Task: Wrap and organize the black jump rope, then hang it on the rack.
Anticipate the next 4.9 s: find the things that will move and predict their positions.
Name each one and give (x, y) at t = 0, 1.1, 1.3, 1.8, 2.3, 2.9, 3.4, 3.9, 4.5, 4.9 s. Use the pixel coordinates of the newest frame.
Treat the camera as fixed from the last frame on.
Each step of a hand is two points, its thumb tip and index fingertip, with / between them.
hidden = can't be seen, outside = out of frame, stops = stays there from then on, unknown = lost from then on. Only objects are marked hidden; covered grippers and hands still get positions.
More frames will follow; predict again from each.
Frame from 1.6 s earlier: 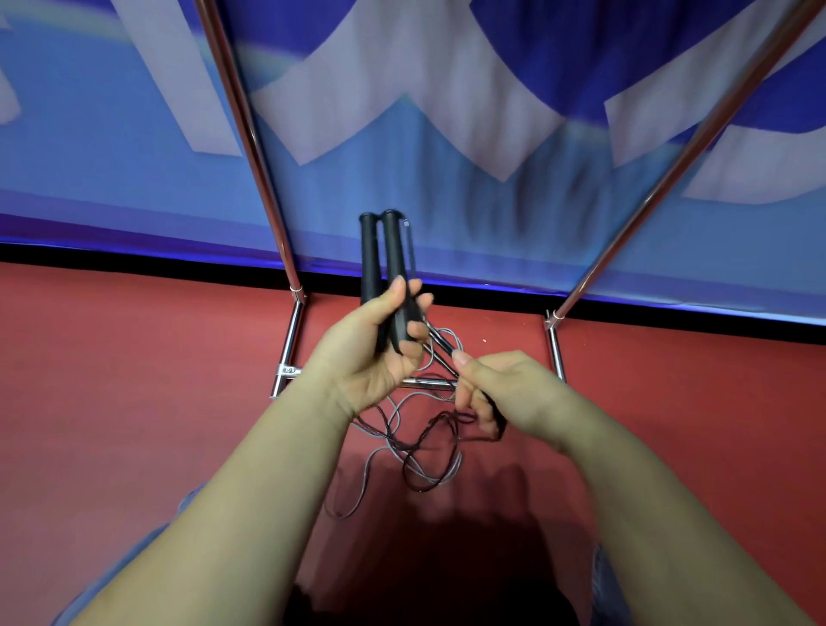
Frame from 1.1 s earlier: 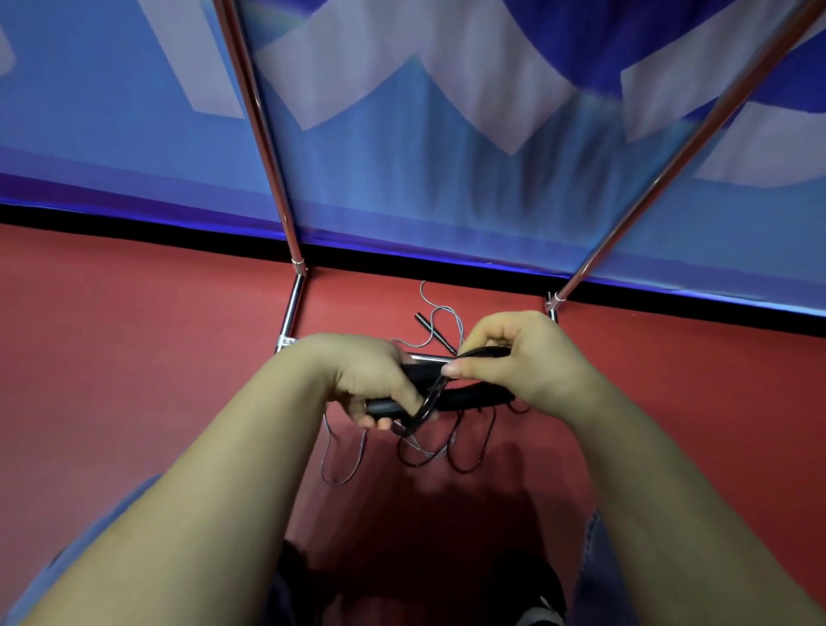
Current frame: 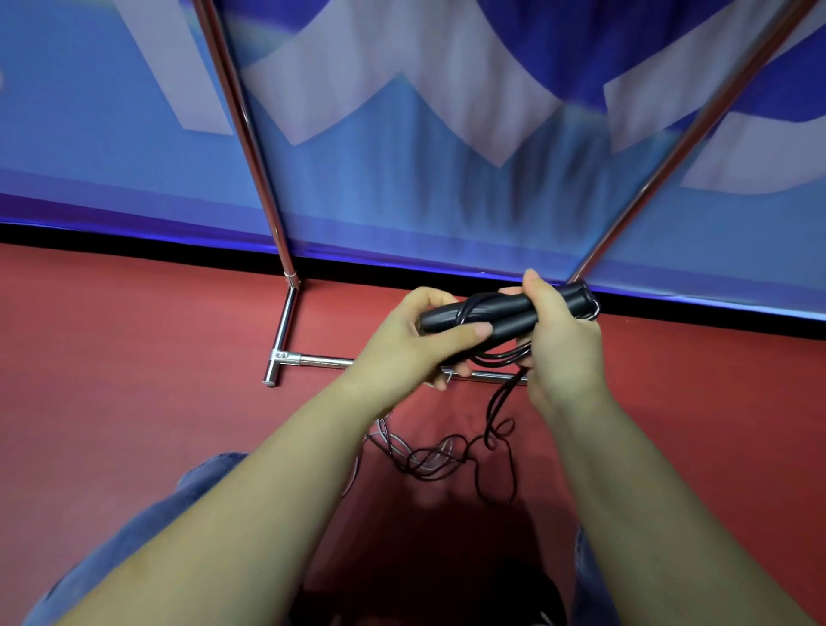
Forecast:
black jump rope: (503, 318) (453, 380) (463, 392) (446, 412) (428, 386) (481, 326) (455, 312) (388, 290) (456, 381) (474, 362)
left hand: (483, 332)/(462, 318) (437, 324)/(420, 365) (454, 328)/(445, 368) (445, 352)/(425, 389) (423, 328)/(412, 366) (439, 287)/(467, 322) (412, 281)/(440, 296) (349, 254)/(366, 282) (446, 319)/(441, 355) (444, 301)/(469, 333)
right hand: (521, 275)/(504, 294) (443, 325)/(447, 331) (450, 335)/(467, 375) (445, 360)/(462, 379) (446, 347)/(466, 363) (457, 314)/(456, 345) (416, 309)/(407, 339) (386, 350)/(388, 389) (443, 337)/(464, 375) (460, 315)/(437, 348)

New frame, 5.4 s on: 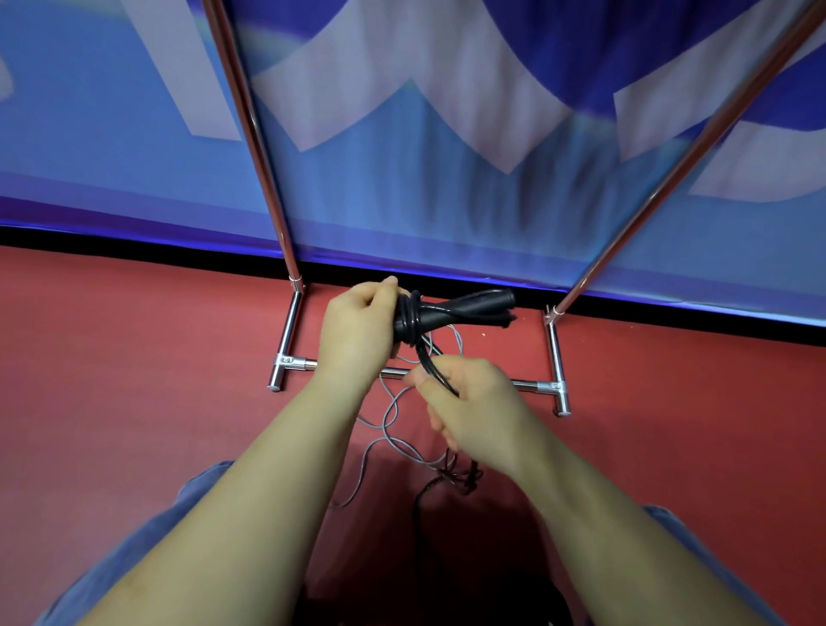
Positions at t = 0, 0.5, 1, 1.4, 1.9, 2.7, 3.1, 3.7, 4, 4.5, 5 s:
black jump rope: (429, 316) (457, 383) (487, 359) (448, 314) (440, 350) (469, 340) (430, 324) (453, 368) (465, 372) (449, 317) (438, 337)
left hand: (393, 277)/(411, 306) (451, 324)/(450, 352) (451, 298)/(468, 329) (412, 285)/(421, 310) (414, 301)/(405, 341) (437, 288)/(453, 317) (399, 277)/(413, 306) (437, 310)/(442, 338) (447, 303)/(459, 336) (409, 273)/(427, 297) (401, 288)/(398, 327)
right hand: (412, 370)/(410, 397) (450, 365)/(454, 366) (477, 310)/(472, 365) (448, 337)/(423, 375) (451, 358)/(456, 360) (479, 312)/(471, 363) (431, 359)/(420, 392) (468, 351)/(486, 370) (486, 339)/(498, 385) (470, 329)/(442, 367) (454, 359)/(462, 359)

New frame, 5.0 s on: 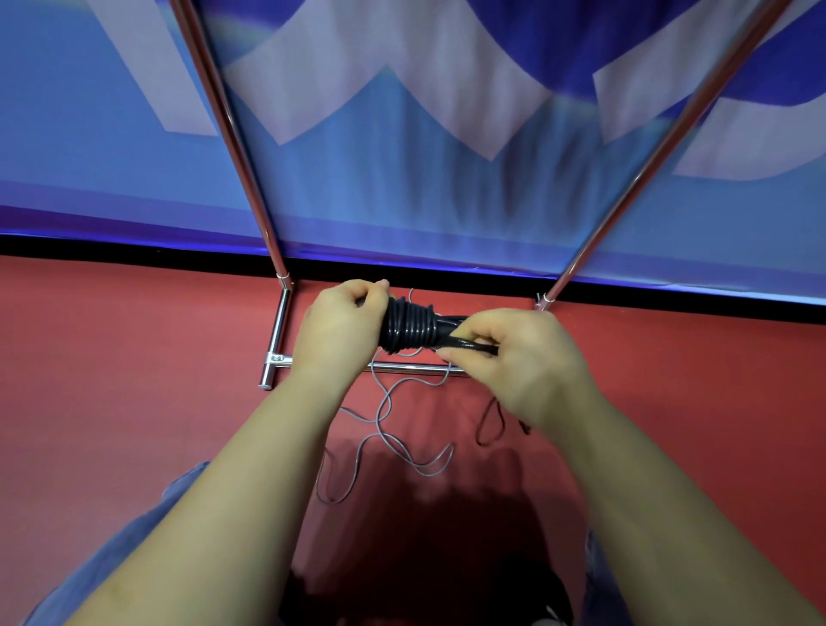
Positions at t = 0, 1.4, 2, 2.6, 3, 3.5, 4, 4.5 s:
black jump rope: (421, 327) (412, 316) (447, 336) (403, 304) (434, 330) (448, 335) (438, 297) (436, 299)
left hand: (382, 278)/(381, 318) (371, 271)/(383, 295) (409, 274)/(426, 300) (358, 265)/(376, 288) (398, 278)/(408, 305) (409, 273)/(422, 296) (393, 266)/(413, 283) (395, 266)/(407, 270)
right hand: (437, 347)/(444, 348) (442, 331)/(453, 348) (487, 312)/(491, 359) (425, 346)/(434, 367) (489, 304)/(492, 327) (485, 314)/(494, 358) (490, 296)/(481, 307) (475, 280)/(483, 326)

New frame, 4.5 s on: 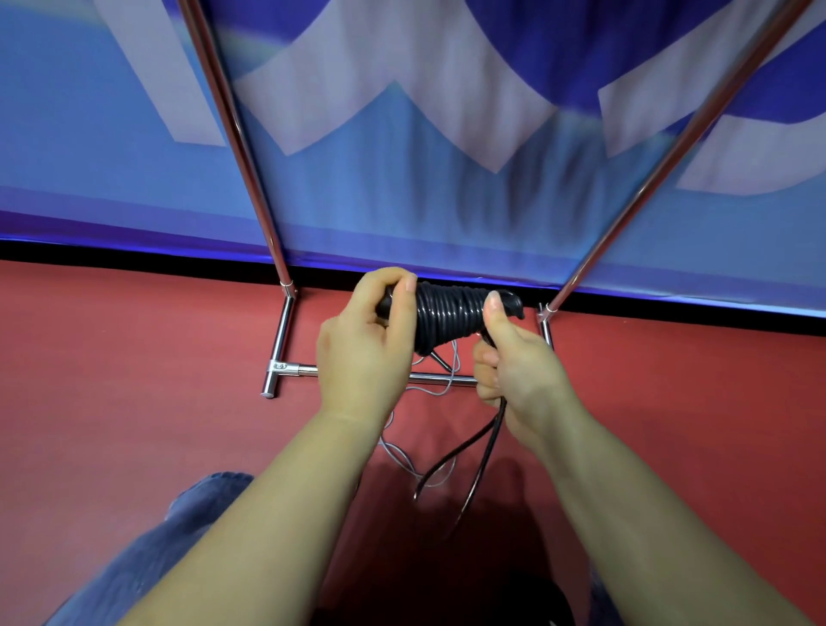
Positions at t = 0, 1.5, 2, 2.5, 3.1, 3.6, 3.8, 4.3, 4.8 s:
black jump rope: (445, 314) (425, 397) (451, 412) (458, 359) (450, 350) (438, 350) (436, 349) (433, 360) (437, 366)
left hand: (406, 281)/(417, 285) (427, 431)/(428, 404) (432, 439)/(467, 395) (475, 402)/(478, 363) (477, 383)/(472, 329) (464, 370)/(460, 346) (464, 371)/(447, 341) (462, 386)/(451, 319) (479, 386)/(450, 328)
right hand: (484, 294)/(492, 341) (460, 375)/(478, 388) (457, 381)/(487, 384) (489, 319)/(464, 327) (471, 318)/(475, 342) (476, 336)/(466, 355) (471, 347)/(461, 363) (462, 357)/(465, 381) (453, 356)/(453, 363)

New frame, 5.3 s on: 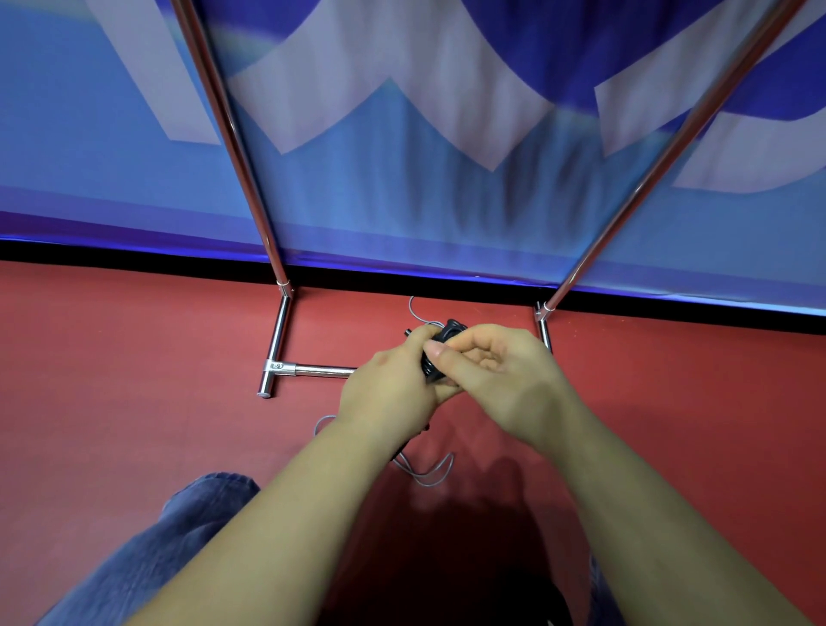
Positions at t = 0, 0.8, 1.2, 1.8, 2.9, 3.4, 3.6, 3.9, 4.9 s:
black jump rope: (434, 365) (421, 361) (436, 380) (423, 403) (506, 468) hidden hidden hidden hidden
left hand: (463, 369)/(446, 328) (460, 341)/(442, 325) (467, 332)/(478, 338) (474, 361)/(469, 384) (548, 499)/(574, 425) unknown
right hand: (424, 348)/(433, 362) (448, 319)/(440, 341) (485, 320)/(476, 283) (466, 330)/(459, 341) (519, 486)/(560, 472) unknown

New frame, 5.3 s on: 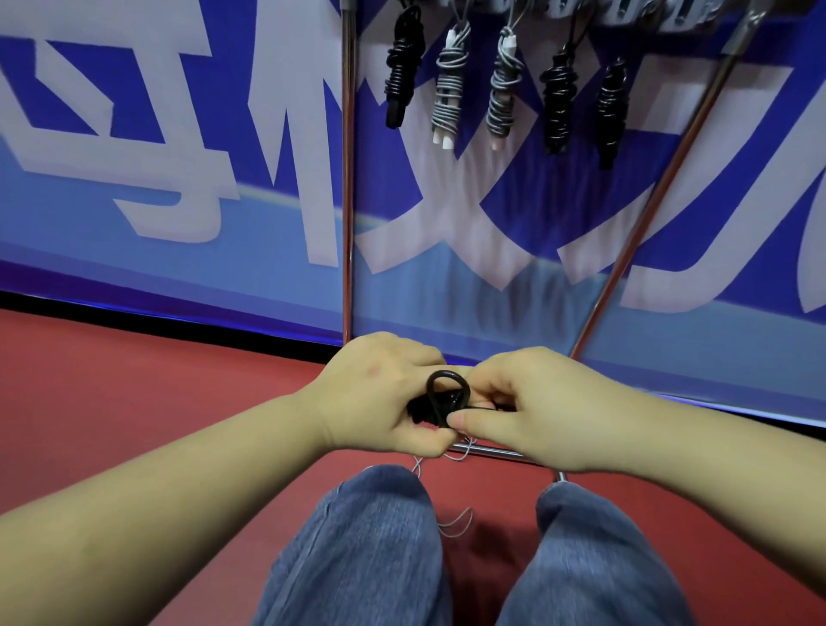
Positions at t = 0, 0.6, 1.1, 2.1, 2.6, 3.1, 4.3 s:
black jump rope: (439, 403) (444, 383) (444, 396) (467, 363) (471, 364) (478, 371) (491, 386)
left hand: (452, 420)/(436, 401) (489, 395)/(478, 356) (468, 402)/(471, 362) (480, 371)/(477, 340) (478, 380)/(473, 335) (476, 393)/(477, 347) (508, 377)/(506, 370)
right hand: (443, 415)/(504, 412) (465, 371)/(466, 345) (438, 413)/(429, 381) (491, 351)/(492, 340) (484, 358)/(484, 346) (490, 359)/(502, 347) (484, 354)/(490, 354)

